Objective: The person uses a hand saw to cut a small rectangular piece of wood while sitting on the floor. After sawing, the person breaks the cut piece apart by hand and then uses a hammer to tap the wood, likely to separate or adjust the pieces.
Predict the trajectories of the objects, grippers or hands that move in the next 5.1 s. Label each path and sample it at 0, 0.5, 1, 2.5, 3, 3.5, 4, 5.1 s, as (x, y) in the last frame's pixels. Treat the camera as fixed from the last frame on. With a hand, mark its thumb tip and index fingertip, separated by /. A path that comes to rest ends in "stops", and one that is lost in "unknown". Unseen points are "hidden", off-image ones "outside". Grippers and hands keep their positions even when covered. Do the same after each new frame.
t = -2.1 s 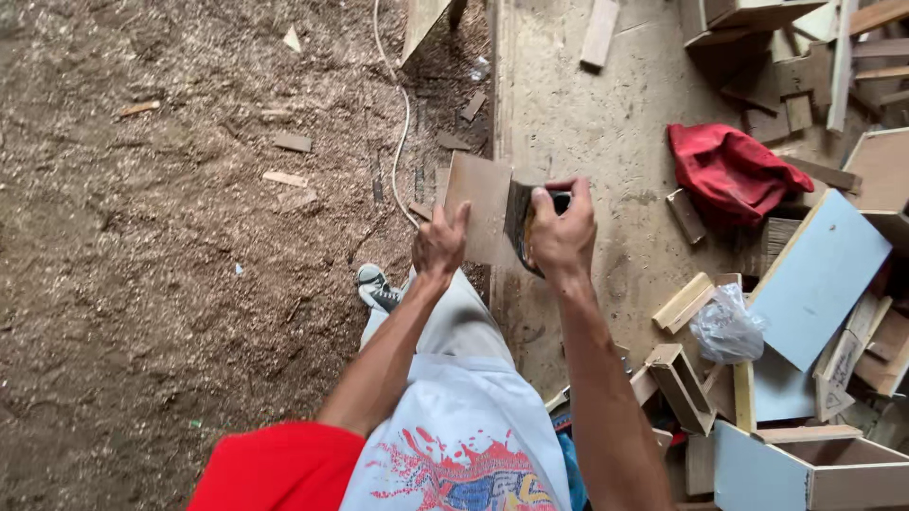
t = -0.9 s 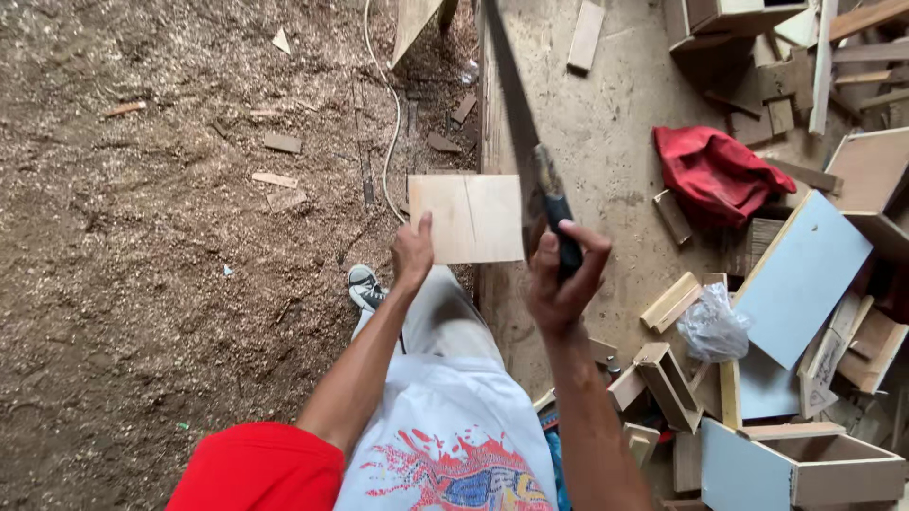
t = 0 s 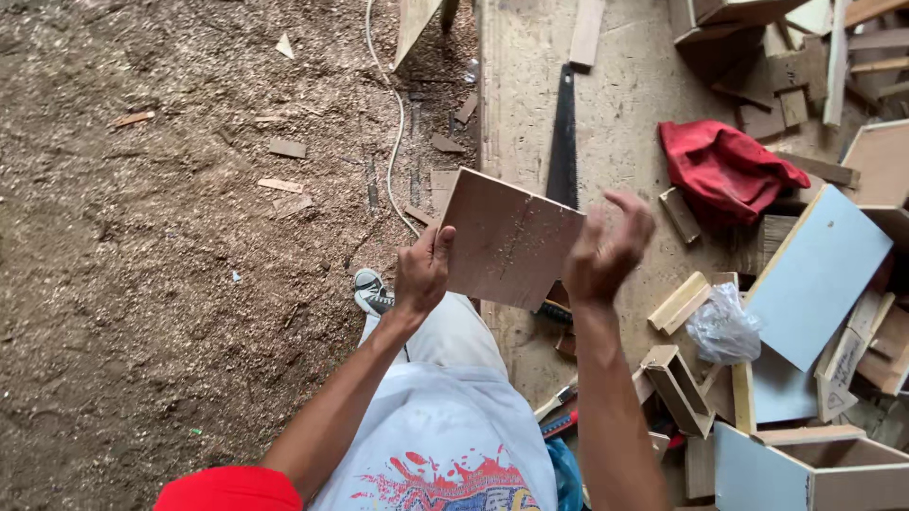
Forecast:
thin plywood board: (508, 241) (491, 268) (497, 252) (513, 219) (525, 209) (556, 162) (560, 158) (556, 117)
plywood offcut with splintered edge: hidden hidden hidden (549, 244) (557, 234) (583, 215) (591, 210) (609, 184)
left hand: (446, 231)/(445, 254) (507, 180)/(489, 189) (505, 156)/(484, 172) (538, 126)/(517, 140) (553, 106)/(531, 123) (588, 71)/(563, 90) (597, 57)/(572, 78) (582, 12)/(557, 39)
right hand: (596, 210)/(602, 203) (527, 187)/(523, 216) (536, 162)/(537, 203) (571, 141)/(565, 181) (600, 129)/(594, 162) (649, 93)/(640, 125) (665, 85)/(653, 129) (696, 96)/(667, 118)

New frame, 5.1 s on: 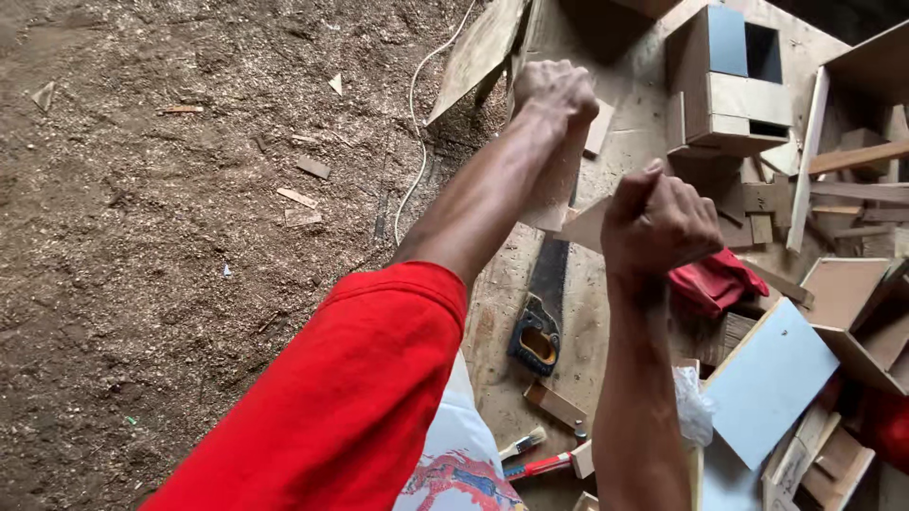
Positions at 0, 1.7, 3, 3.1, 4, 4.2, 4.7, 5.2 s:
thin plywood board: (557, 182) hidden (475, 253) (471, 268) (459, 198) (429, 168) (399, 189) (455, 267)
plywood offcut with splintered edge: (589, 227) (559, 231) (508, 283) (509, 299) (499, 312) (487, 327) (557, 351) (580, 350)
right hand: (661, 170)/(640, 185) (528, 277)/(555, 233) (503, 333)/(510, 280) (507, 338)/(507, 284) (504, 360)/(478, 296) (509, 367)/(478, 333) (583, 404)/(546, 372) (568, 356)/(576, 336)

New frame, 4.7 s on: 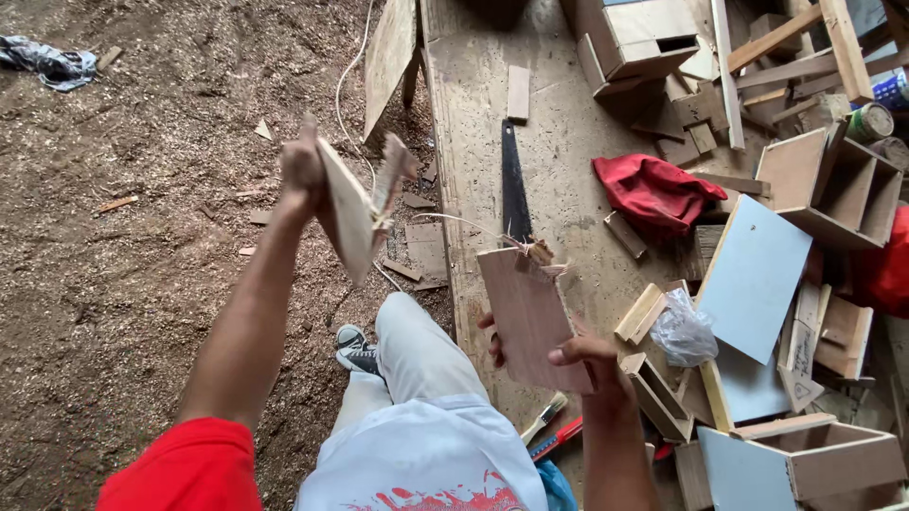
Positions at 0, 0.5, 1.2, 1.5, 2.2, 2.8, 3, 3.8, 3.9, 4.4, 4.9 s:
thin plywood board: (348, 210) (428, 268) (431, 235) (474, 253) (502, 266) (528, 286) (527, 298) (528, 346) (533, 345) (520, 336) (523, 352)
plywood offcut with splintered edge: (533, 318) (568, 308) (581, 330) stops
red claw hammer: (558, 436) (558, 436) (558, 436) (558, 436) (558, 436) (558, 436) (558, 436) (585, 428) (575, 430) stops
left hand: (302, 115)/(319, 153) (387, 191)/(391, 229) (463, 169)/(436, 202) (540, 205)/(496, 224) (564, 238)/(519, 240) (580, 277)/(544, 261) (579, 286)/(544, 271) (570, 321)/(547, 318) (570, 316)/(551, 318) (505, 331)/(509, 318) (501, 339)/(510, 331)
right hand: (571, 359)/(531, 341) (557, 317)/(562, 295) (491, 290)/(508, 263) (502, 314)/(503, 311) (534, 325)/(527, 329) (558, 347)/(546, 349) (554, 366)/(547, 366) (542, 431)/(562, 441) (539, 433)/(556, 445) (540, 444)/(546, 459) (529, 444)/(547, 455)

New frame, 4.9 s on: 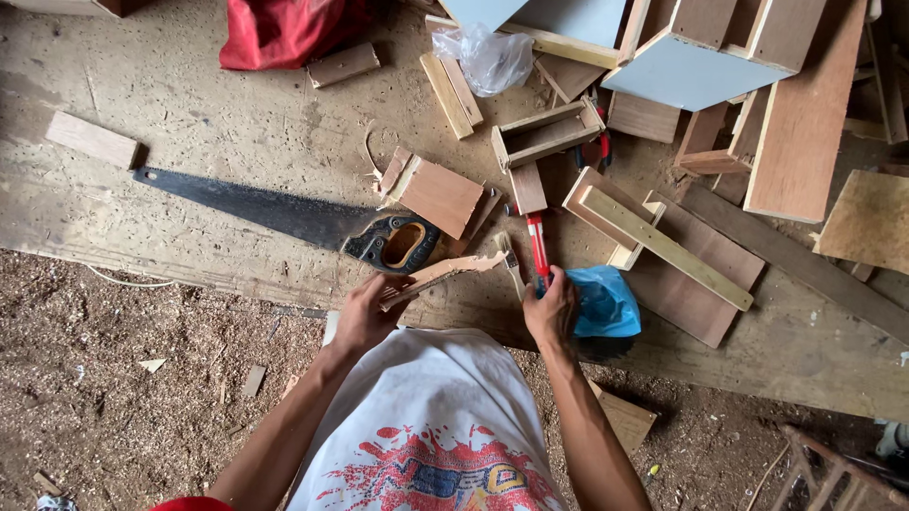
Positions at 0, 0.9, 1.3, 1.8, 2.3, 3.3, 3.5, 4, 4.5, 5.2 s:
red claw hammer: (538, 250) (503, 314) (502, 319) (510, 322) (490, 325) (518, 306) (502, 312) (508, 324) (472, 328) (510, 315)
left hand: (409, 298)/(405, 283) (400, 311)/(397, 294) (420, 277)/(416, 281) (408, 272)/(409, 275) (410, 282)/(411, 282) stops
right hand: (533, 281)/(549, 271) (502, 345)/(516, 342) (495, 347)/(510, 353) (498, 336)/(508, 339) (488, 339)/(493, 343) (502, 328)/(510, 332) (499, 333)/(506, 337) (496, 345)/(499, 345) (486, 343)/(493, 346) (495, 333)/(501, 338)

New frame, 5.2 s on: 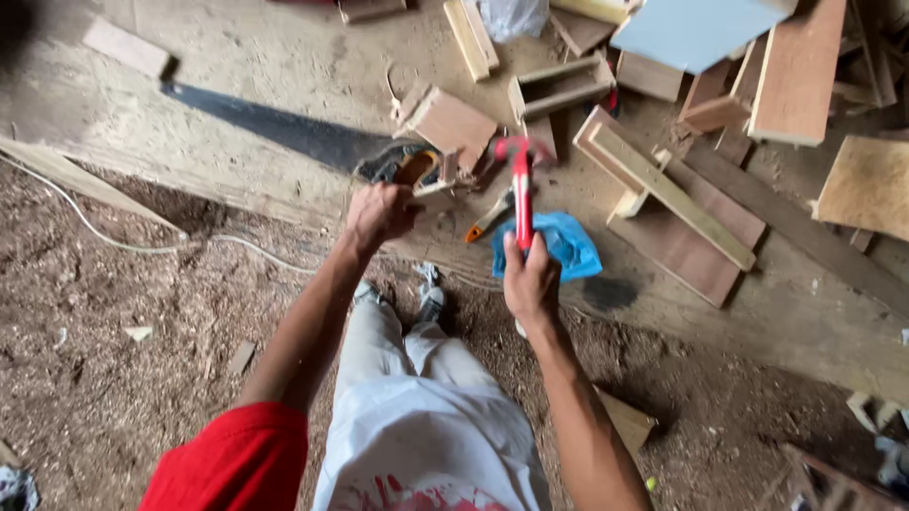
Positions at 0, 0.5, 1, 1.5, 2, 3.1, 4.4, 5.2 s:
thin plywood board: (428, 197) (426, 195) (433, 204) (437, 199) (431, 188) (383, 204) (395, 192) (422, 165)
red claw hammer: (523, 196) (512, 182) (475, 211) (518, 216) (517, 212) (524, 143) outside outside
paintbrush with orange handle: (490, 217) (490, 217) (490, 217) (490, 217) (490, 217) (490, 217) (451, 102) hidden
left hand: (414, 202)/(411, 200) (408, 195)/(407, 195) (407, 199)/(405, 202) (408, 199)/(410, 206) (416, 192)/(408, 192) (371, 187)/(360, 209) (388, 173)/(378, 192) (411, 148)/(406, 160)
right hand: (503, 237)/(509, 248) (504, 221)/(509, 230) (481, 236)/(496, 231) (508, 245)/(519, 250) (498, 237)/(507, 243) (527, 211)/(542, 212) (467, 127)/(468, 117) (451, 109)/(460, 106)

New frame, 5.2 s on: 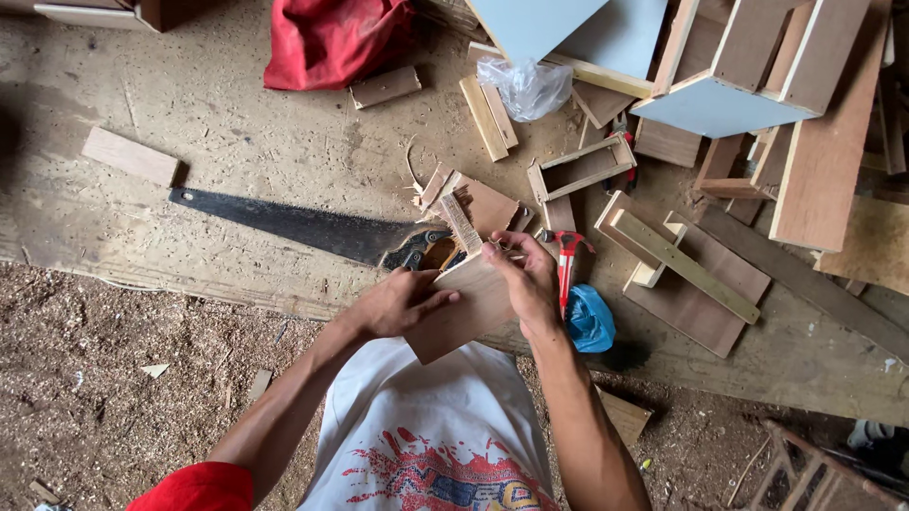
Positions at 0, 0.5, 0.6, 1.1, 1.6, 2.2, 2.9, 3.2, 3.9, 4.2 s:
thin plywood board: (462, 307) (450, 313) (453, 313) (450, 313) (460, 317) (466, 334) (479, 349) (476, 347) (482, 313) (476, 306)
left hand: (453, 298)/(443, 295) (442, 301)/(436, 295) (441, 304)/(438, 295) (439, 304)/(442, 293) (445, 316)/(446, 310) (439, 330)/(446, 320) (445, 347)/(449, 335) (444, 345)/(448, 336) (455, 313)/(456, 306) (457, 302)/(455, 294)
right hand: (487, 250)/(492, 238) (479, 280)/(476, 267) (482, 279)/(477, 273) (491, 270)/(475, 263) (485, 284)/(476, 280) (513, 297)/(512, 283) (523, 280)/(509, 249) (523, 297)/(505, 296) (551, 267)/(542, 242) (517, 280)/(530, 254)

